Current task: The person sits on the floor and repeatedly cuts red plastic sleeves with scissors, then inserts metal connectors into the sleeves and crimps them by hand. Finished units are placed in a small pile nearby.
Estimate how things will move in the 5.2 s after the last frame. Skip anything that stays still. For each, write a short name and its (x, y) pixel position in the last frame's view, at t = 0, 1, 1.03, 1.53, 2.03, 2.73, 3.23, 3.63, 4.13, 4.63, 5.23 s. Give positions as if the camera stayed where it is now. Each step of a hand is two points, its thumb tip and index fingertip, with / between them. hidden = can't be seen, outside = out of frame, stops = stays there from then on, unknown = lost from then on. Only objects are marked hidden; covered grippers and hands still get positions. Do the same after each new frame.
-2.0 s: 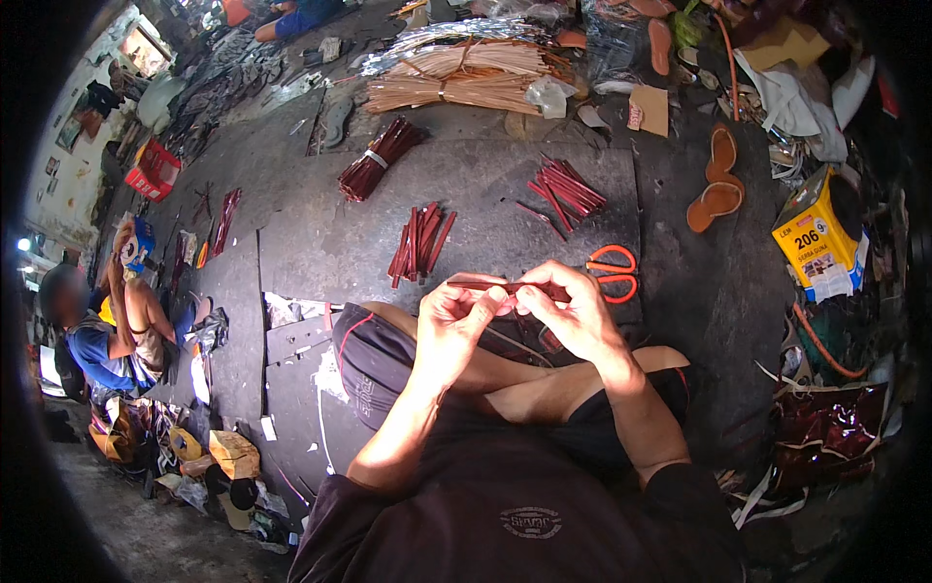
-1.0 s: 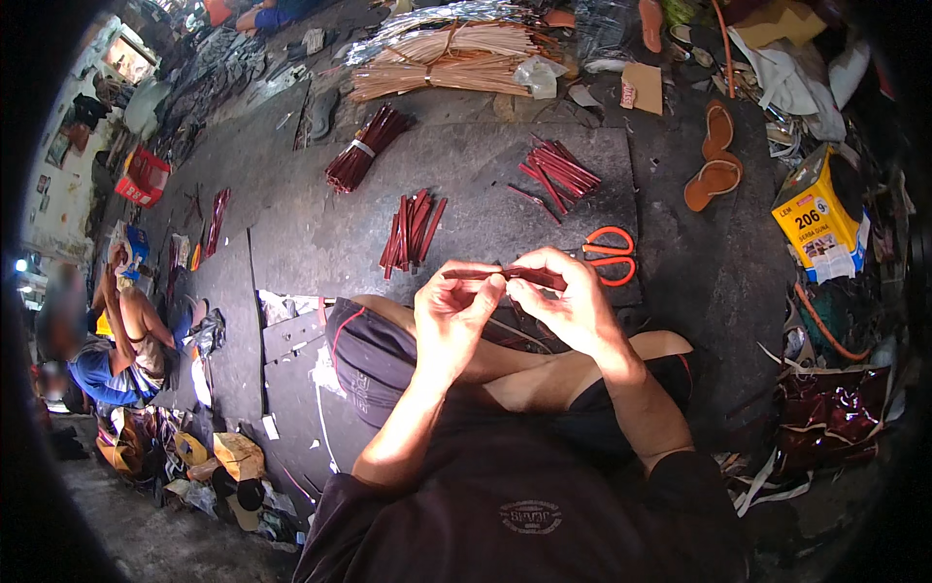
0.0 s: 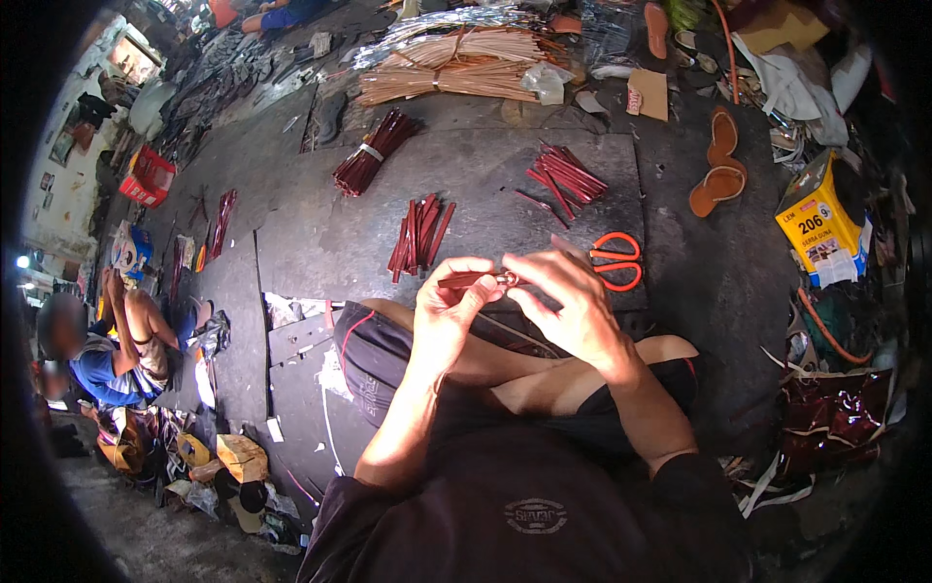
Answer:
red strap with metal connector: (504, 278) (479, 288) (474, 284) (483, 220) (489, 205) (473, 264) (473, 278) (521, 209) (530, 222) (514, 208) (469, 225)
red strap with metal connector: (542, 206) (542, 206) (542, 206) (542, 206) (542, 206) (542, 206) (542, 206) (542, 206) (542, 206) (537, 182) (500, 211)
left hand: (491, 281)/(488, 264) (446, 274)/(455, 264) (441, 274)/(451, 266) (450, 256)/(461, 239) (473, 258)/(485, 249) (452, 252)/(453, 253) (472, 279)/(463, 265) (443, 278)/(435, 254) (500, 262)/(493, 248) (524, 224)/(515, 226) (468, 230)/(465, 222)
right hand: (522, 292)/(516, 262) (555, 266)/(549, 263) (557, 261)/(554, 259) (533, 244)/(517, 235) (528, 246)/(515, 237) (517, 269)/(505, 241) (488, 283)/(490, 274) (551, 226)/(551, 218) (557, 225)/(561, 219) (558, 201)/(560, 198) (523, 230)/(527, 211)

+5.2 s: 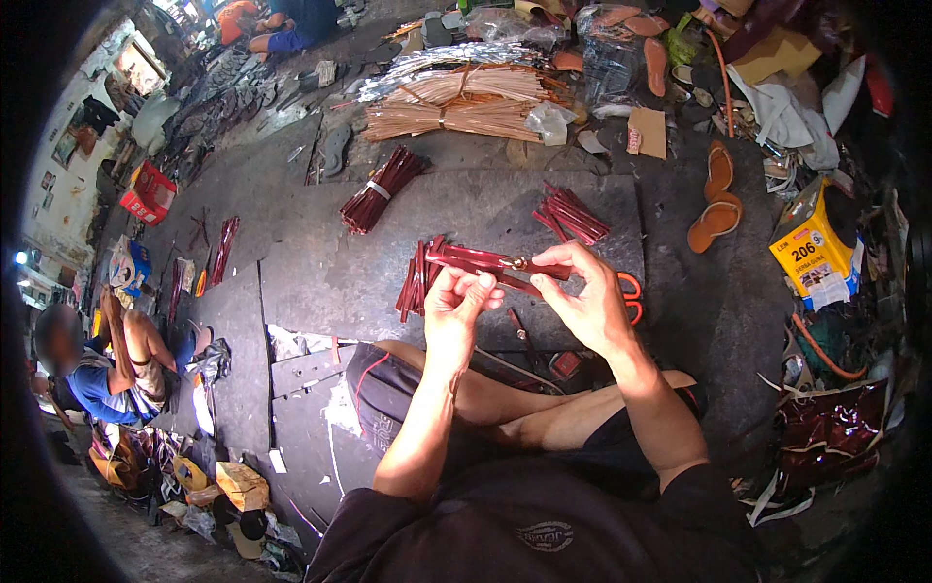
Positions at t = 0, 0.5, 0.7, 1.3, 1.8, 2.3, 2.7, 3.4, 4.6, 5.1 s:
red strap with metal connector: (491, 277) (507, 290) (512, 290) (508, 293) (469, 212) (487, 208) stops
red strap with metal connector: (518, 262) (541, 280) (540, 286) (519, 283) (473, 200) (490, 203) stops
plain red plastic strip: hidden hidden hidden hidden hidden hidden (559, 210) (548, 239) (518, 284) (515, 285)
left hand: (485, 278)/(482, 270) (488, 282)/(496, 270) (489, 281)/(498, 272) (484, 278)/(500, 277) (438, 232)/(446, 233) (470, 278)/(475, 270) (476, 286)/(474, 278) (484, 296)/(483, 288) (485, 280)/(486, 280) (481, 277)/(482, 278)
right hand: (539, 280)/(542, 261) (555, 293)/(563, 278) (558, 296)/(565, 282) (542, 299)/(542, 279) (502, 207)/(499, 204) (512, 205)/(518, 200) (554, 195)/(559, 195) (560, 257)/(567, 253) (548, 279)/(546, 280) (548, 289)/(550, 289)

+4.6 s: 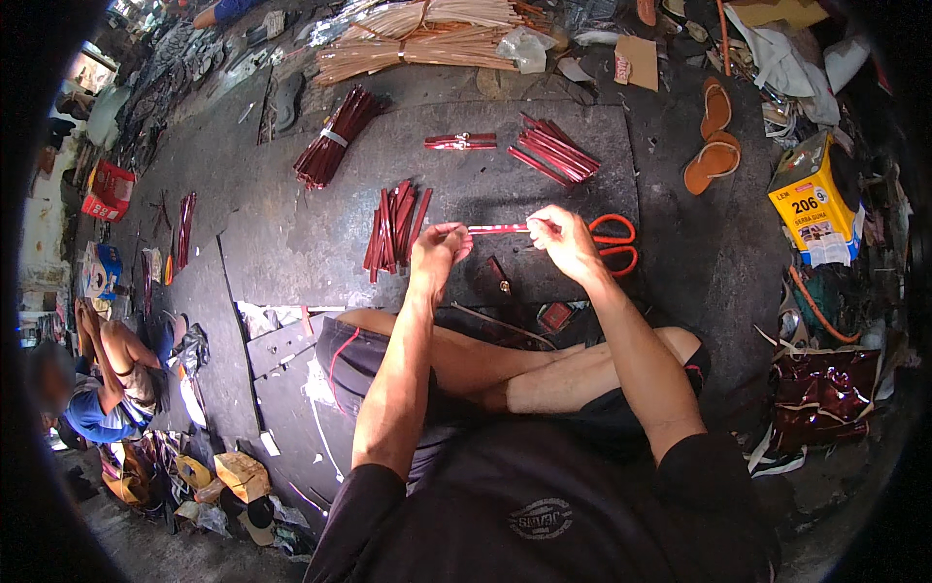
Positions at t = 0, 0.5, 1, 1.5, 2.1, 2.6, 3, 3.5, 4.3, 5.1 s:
red strap with metal connector: (460, 146) (460, 146) (460, 146) (460, 146) (461, 147) (483, 207) (498, 228) stops
short dark strap with metal buckle: (502, 281) (502, 281) (495, 274) (567, 209) hidden hidden hidden hidden (626, 212) (626, 212)
orange-handled scissors: (593, 245) (593, 245) (593, 245) (593, 245) (593, 245) (593, 245) (593, 245) (593, 245) (588, 251) (578, 231)
left hand: (461, 227)/(461, 227) (455, 223)/(457, 223) (450, 222)/(453, 221) (464, 234)/(465, 235) (475, 236)/(480, 239) (474, 238)/(468, 238) (460, 235)/(451, 236) (457, 234)/(450, 233) (463, 237)/(453, 242) (457, 240)/(450, 242)
right hand: (532, 223)/(529, 224) (532, 233)/(534, 233) (511, 283)/(513, 273) (581, 213)/(578, 211) (490, 153)/(489, 147) (514, 210)/(514, 210) (529, 222)/(523, 220) (555, 242)/(557, 238) (621, 266)/(614, 240) (550, 245)/(562, 241)

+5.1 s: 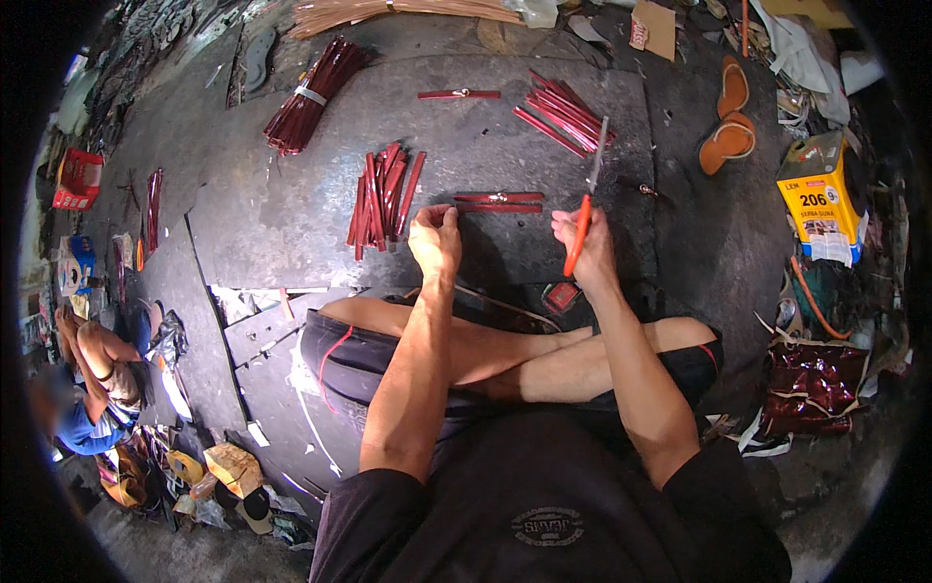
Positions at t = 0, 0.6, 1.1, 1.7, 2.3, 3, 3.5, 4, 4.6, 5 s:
orange-handled scissors: (587, 204) (561, 202) (562, 205) (540, 260) (535, 255) (539, 242) (535, 222) (521, 217) (541, 252) (549, 269)
left hand: (452, 209)/(443, 211) (454, 209)/(447, 209) (457, 205)/(445, 210) (484, 207)/(444, 211) (484, 208)/(445, 211) (457, 203)/(442, 208) (533, 236)/(565, 233) (531, 230)/(558, 230) (478, 230)/(460, 224) (490, 216)/(488, 218)
right hand: (559, 220)/(570, 214) (542, 218)/(554, 206) (546, 222)/(558, 213) (566, 230)/(530, 303) (559, 225)/(527, 297) (547, 196)/(542, 286) (535, 170)/(552, 275) (509, 162)/(546, 262) (532, 213)/(542, 285) (550, 250)/(552, 302)

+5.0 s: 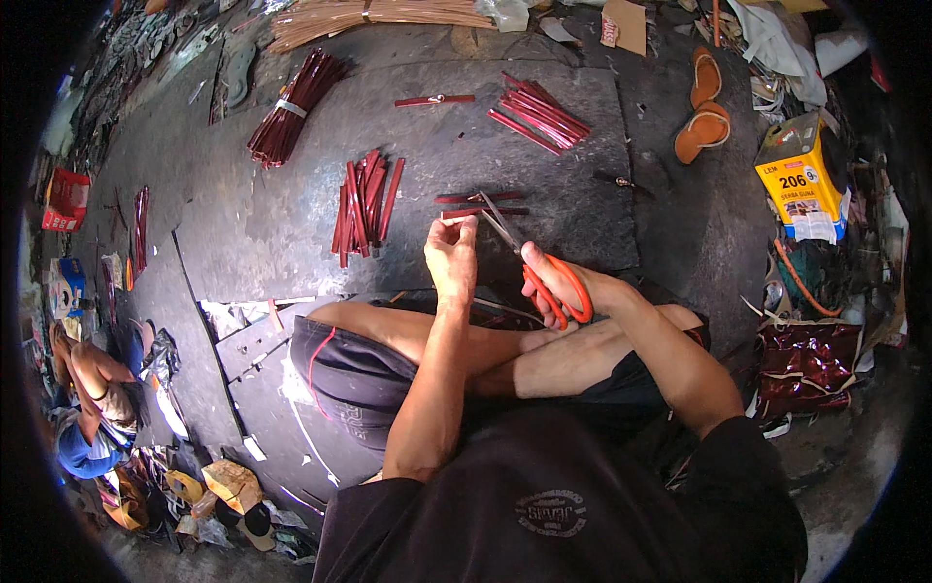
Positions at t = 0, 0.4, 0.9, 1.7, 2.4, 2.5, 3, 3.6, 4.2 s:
orange-handled scissors: (530, 264) (544, 264) (541, 276) (539, 276) (529, 266) (529, 268) (528, 256) (527, 245) (516, 233)
left hand: (470, 216)/(468, 219) (481, 203)/(475, 197) (477, 220)/(472, 215) (464, 221)/(454, 222) (462, 228)/(445, 230) (462, 231)/(445, 233) (395, 235)/(388, 224) (484, 245)/(501, 247) (523, 239)/(542, 245)
right hand: (530, 245)/(535, 297) (545, 288)/(546, 281) (547, 266)/(543, 308) (552, 242)/(543, 316) (541, 229)/(533, 307) (539, 233)/(533, 310) (525, 228)/(544, 295) (520, 203)/(547, 286) (486, 195)/(538, 270)

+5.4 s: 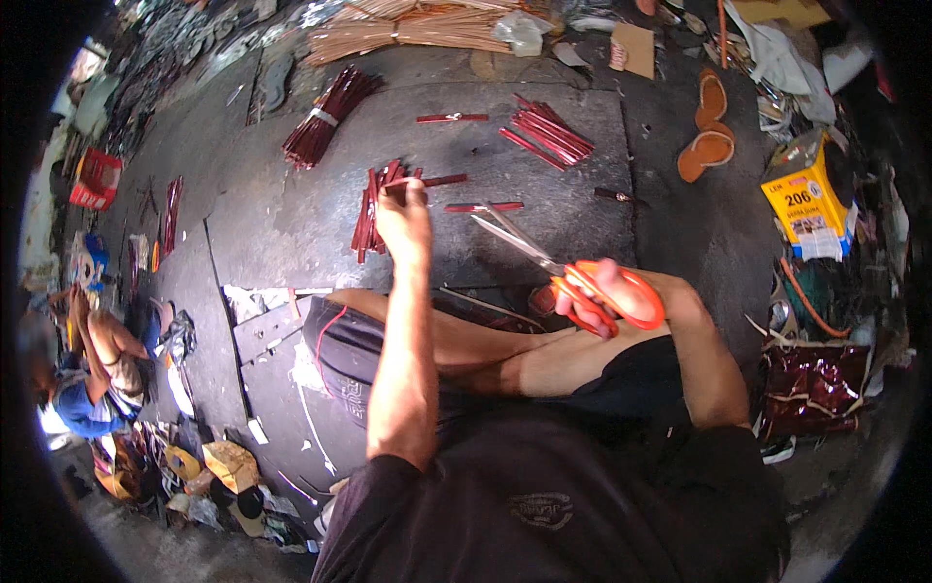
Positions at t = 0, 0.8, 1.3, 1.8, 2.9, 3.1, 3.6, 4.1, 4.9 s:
plain red plastic strip: (428, 181) (459, 194) stops
orange-handled scissors: (564, 273) (581, 212) (579, 223) (579, 216) (591, 231) stops
small metal connector: hidden hidden hidden (308, 351) (435, 290) (470, 278) (498, 338) (502, 330) (493, 303)
left hand: (431, 184)/(428, 187) (438, 186)/(395, 190) (297, 388)/(295, 388) (313, 355)/(309, 351) (407, 287)/(417, 288) (451, 285)/(467, 278) (486, 354)/(504, 350) (496, 335)/(500, 318) (480, 312)/(486, 295)
right hand: (597, 258)/(571, 303) (584, 237)/(607, 208) (568, 229)/(586, 207) (562, 236)/(581, 212) (456, 299)/(447, 281) (483, 298)/(484, 289) (509, 365)/(500, 328) (515, 350)/(516, 319) (515, 322)/(508, 306)

